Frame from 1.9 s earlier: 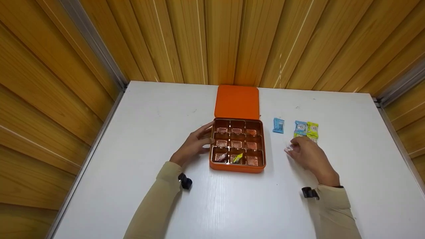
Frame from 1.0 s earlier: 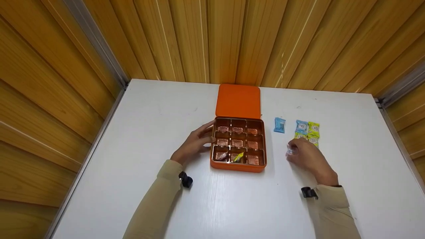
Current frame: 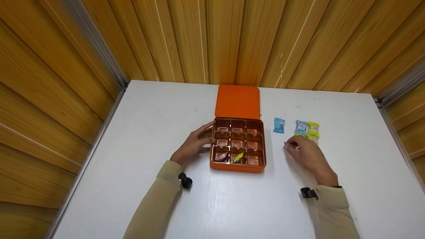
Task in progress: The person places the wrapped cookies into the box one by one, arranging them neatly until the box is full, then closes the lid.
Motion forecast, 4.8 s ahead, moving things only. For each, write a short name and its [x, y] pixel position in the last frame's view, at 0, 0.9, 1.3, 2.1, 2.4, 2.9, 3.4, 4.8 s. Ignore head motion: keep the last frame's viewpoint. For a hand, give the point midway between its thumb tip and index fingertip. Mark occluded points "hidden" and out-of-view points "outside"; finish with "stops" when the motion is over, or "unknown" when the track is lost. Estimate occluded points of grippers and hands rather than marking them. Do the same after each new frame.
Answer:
pink wrapped cookie: [289, 146] [289, 147] [287, 146] [287, 148] [287, 149] [286, 148] [283, 145] [267, 147]
right hand: [290, 148] [291, 147] [290, 147] [288, 150] [289, 151] [290, 149] [288, 148] [271, 151]

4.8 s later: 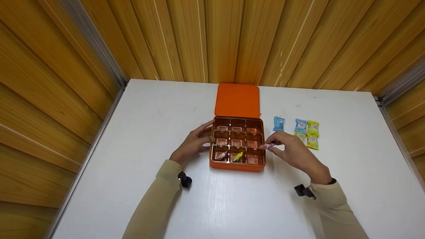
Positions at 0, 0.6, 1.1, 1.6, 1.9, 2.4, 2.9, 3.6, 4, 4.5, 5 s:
pink wrapped cookie: [266, 146] [260, 152] [257, 155] [256, 156] stops
right hand: [270, 150] [265, 155] [261, 157] [260, 159] [259, 160] [259, 161] [259, 161] [257, 156] [260, 150] [271, 144] [285, 141]

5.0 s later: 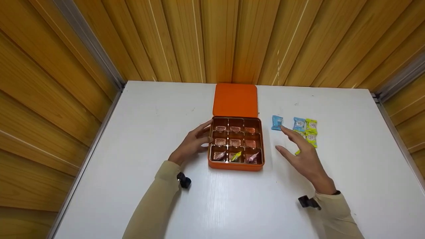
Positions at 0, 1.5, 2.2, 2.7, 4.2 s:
right hand: [283, 140] [311, 153] [308, 161] stops

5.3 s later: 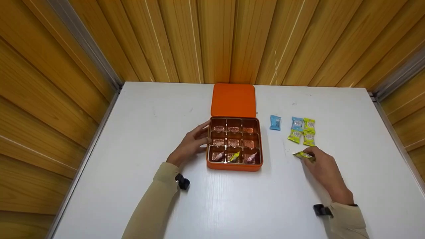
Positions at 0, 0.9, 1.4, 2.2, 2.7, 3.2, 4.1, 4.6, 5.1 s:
yellow-green wrapped cookie: [303, 155] [298, 151] [293, 147] [279, 139] [271, 136] [261, 133] [245, 132] [232, 133] [225, 135]
right hand: [308, 159] [300, 154] [296, 150] [283, 142] [275, 139] [266, 137] [248, 135] [235, 136] [228, 138]

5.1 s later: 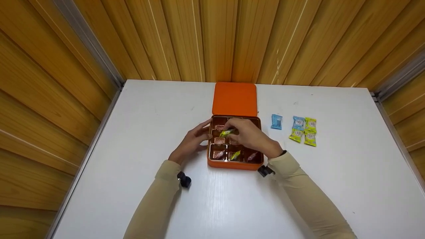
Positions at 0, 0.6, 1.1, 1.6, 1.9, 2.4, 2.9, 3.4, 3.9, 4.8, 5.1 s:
yellow-green wrapped cookie: [226, 133] [221, 135] stops
right hand: [229, 136] [224, 138] [222, 140] [220, 140] [221, 139] [220, 140] [220, 140] [222, 138] [230, 133] [248, 125] unknown

